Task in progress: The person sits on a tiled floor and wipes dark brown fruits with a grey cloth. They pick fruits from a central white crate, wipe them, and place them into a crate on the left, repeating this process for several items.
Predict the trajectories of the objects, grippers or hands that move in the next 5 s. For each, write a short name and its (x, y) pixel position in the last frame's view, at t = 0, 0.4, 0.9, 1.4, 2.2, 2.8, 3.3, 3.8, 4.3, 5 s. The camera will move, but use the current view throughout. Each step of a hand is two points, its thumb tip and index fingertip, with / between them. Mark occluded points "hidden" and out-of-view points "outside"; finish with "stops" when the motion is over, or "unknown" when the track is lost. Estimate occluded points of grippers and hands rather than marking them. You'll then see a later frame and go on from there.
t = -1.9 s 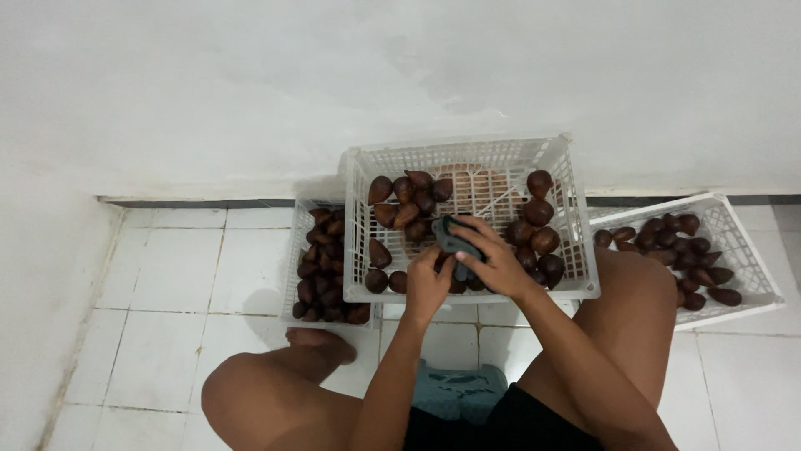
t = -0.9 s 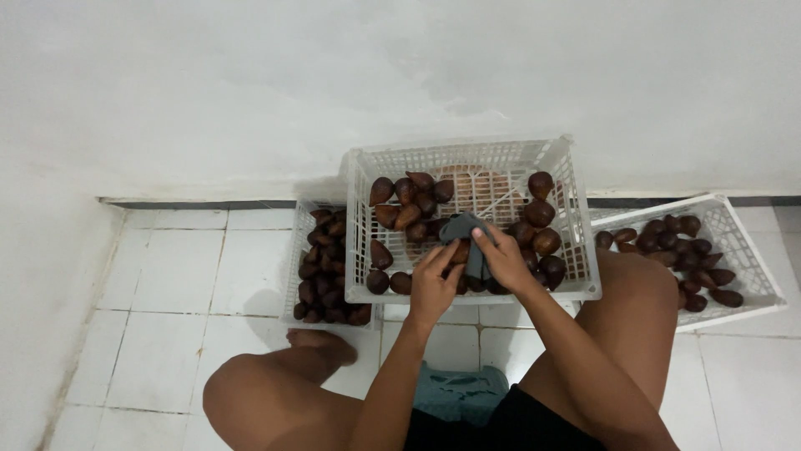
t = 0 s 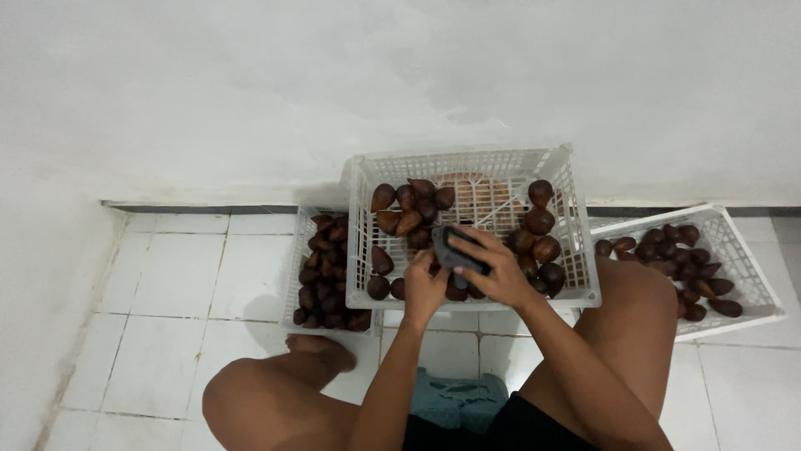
grey cloth: (456, 252) (469, 242) (467, 250) (462, 252) (468, 243) (472, 242) (463, 253) (460, 255) (469, 253) (452, 257)
dark brown salak fruit: (437, 264) (456, 258) (455, 261) (449, 265) (454, 256) (460, 257) (448, 267) (441, 264) (445, 247) (433, 261)
left hand: (447, 262)/(446, 250) (460, 266)/(462, 243) (460, 269)/(463, 249) (458, 266)/(463, 248) (459, 262)/(457, 241) (466, 266)/(464, 244) (460, 265)/(461, 252) (454, 265)/(451, 253) (442, 256)/(423, 240) (453, 267)/(443, 239)
right hand: (452, 265)/(446, 238) (482, 235)/(473, 231) (473, 244)/(467, 232) (464, 253)/(456, 231) (475, 237)/(462, 232) (481, 234)/(470, 229) (458, 264)/(456, 233) (451, 268)/(447, 240) (467, 247)/(467, 232) (453, 264)/(443, 237)

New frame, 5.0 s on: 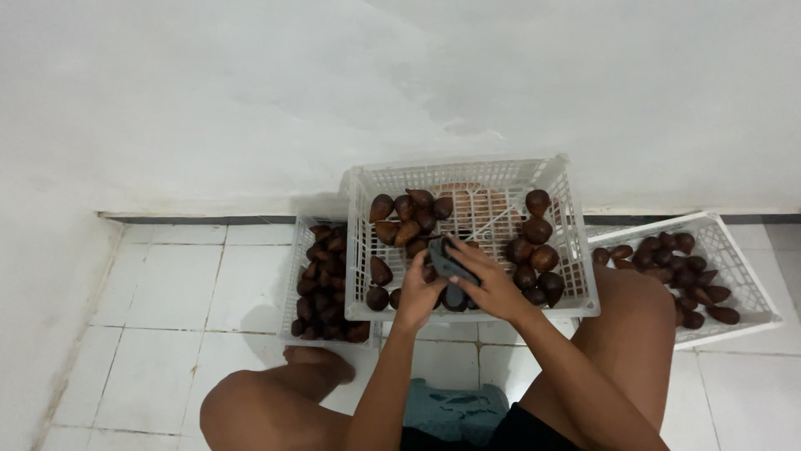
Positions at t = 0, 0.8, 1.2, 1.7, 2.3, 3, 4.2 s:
grey cloth: (449, 267) (454, 267) (456, 261) (469, 269) (486, 258) (478, 256) (477, 268)
dark brown salak fruit: (431, 271) (436, 273) (434, 264) hidden hidden (461, 263) (453, 266)
left hand: (450, 277)/(440, 248) (458, 276)/(449, 248) (431, 256)/(431, 244) (461, 290)/(466, 266) (473, 291)/(480, 271) (463, 278)/(456, 258) (469, 279)/(454, 250)
right hand: (450, 274)/(440, 247) (457, 276)/(446, 254) (463, 270)/(457, 249) (459, 258)/(465, 256) (489, 231)/(493, 265) (472, 245)/(474, 234) (466, 236)/(471, 245)

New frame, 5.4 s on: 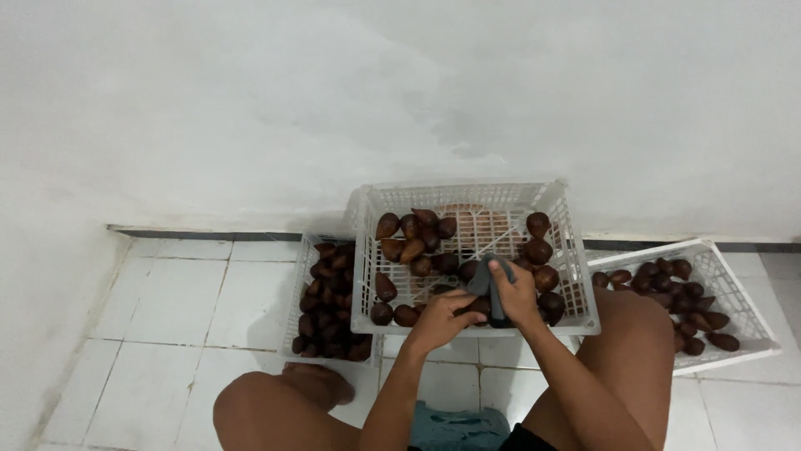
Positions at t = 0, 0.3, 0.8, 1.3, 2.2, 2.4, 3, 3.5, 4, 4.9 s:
grey cloth: (492, 286) (496, 272) (470, 278) (485, 265) (479, 279) (482, 272) (481, 279) (475, 278) (469, 281) (465, 282)
dark brown salak fruit: (476, 306) (475, 295) (457, 286) (459, 273) (446, 276) (443, 272) (455, 272) (450, 269) (446, 269) (440, 266)
left hand: (485, 313)/(489, 298) (473, 296)/(476, 283) (463, 290)/(468, 274) (451, 283)/(448, 263) (459, 288)/(440, 266) (453, 283)/(437, 264) (454, 289)/(445, 263) (456, 281)/(443, 260) (444, 281)/(439, 260) (439, 277)/(434, 260)
right hand: (495, 255)/(496, 282) (504, 251)/(500, 276) (471, 270)/(466, 263) (491, 257)/(487, 256) (470, 274)/(477, 257) (477, 269)/(483, 243) (481, 266)/(474, 277) (480, 268)/(471, 272) (471, 275)/(464, 269) (467, 280)/(459, 266)

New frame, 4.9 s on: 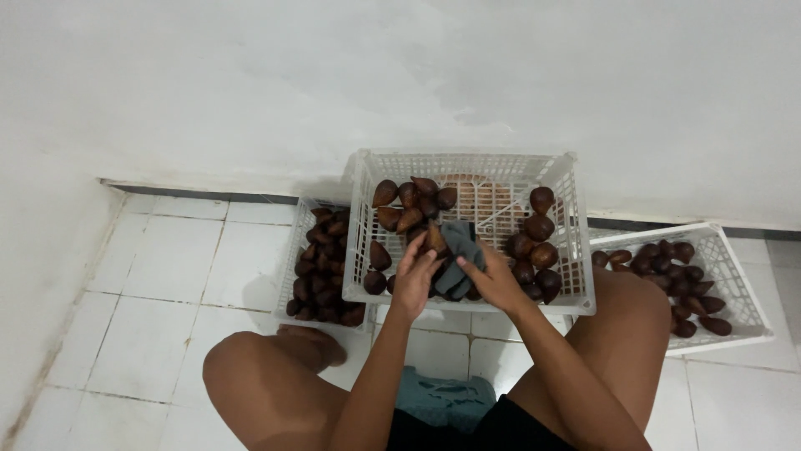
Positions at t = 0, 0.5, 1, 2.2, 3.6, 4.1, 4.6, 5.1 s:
left hand: (433, 251)/(429, 232) (438, 251)/(437, 237) (441, 256)/(438, 236) (449, 253)/(440, 235) (432, 246)/(433, 238) (435, 246)/(432, 240) (438, 248)/(433, 240) (448, 254)/(439, 238)

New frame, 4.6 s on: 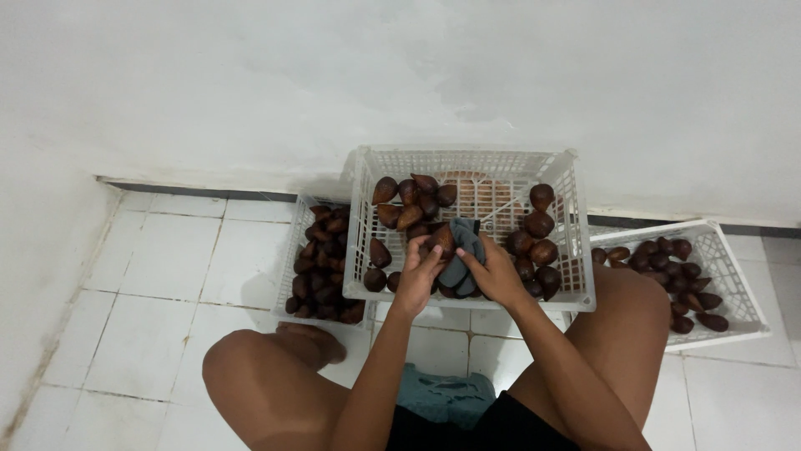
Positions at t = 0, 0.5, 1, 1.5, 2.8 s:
grey cloth: (462, 253) (465, 253) (454, 252) (469, 243) (449, 300)
dark brown salak fruit: (441, 241) (445, 242) (429, 254) (448, 241) (421, 295)
left hand: (439, 245)/(434, 237) (449, 251)/(440, 235) (441, 252)/(437, 235) (452, 256)/(440, 236) (340, 215)/(339, 198)
right hand: (460, 247)/(459, 238) (461, 247)/(460, 237) (463, 262)/(454, 245) (470, 242)/(470, 223) (424, 275)/(443, 261)

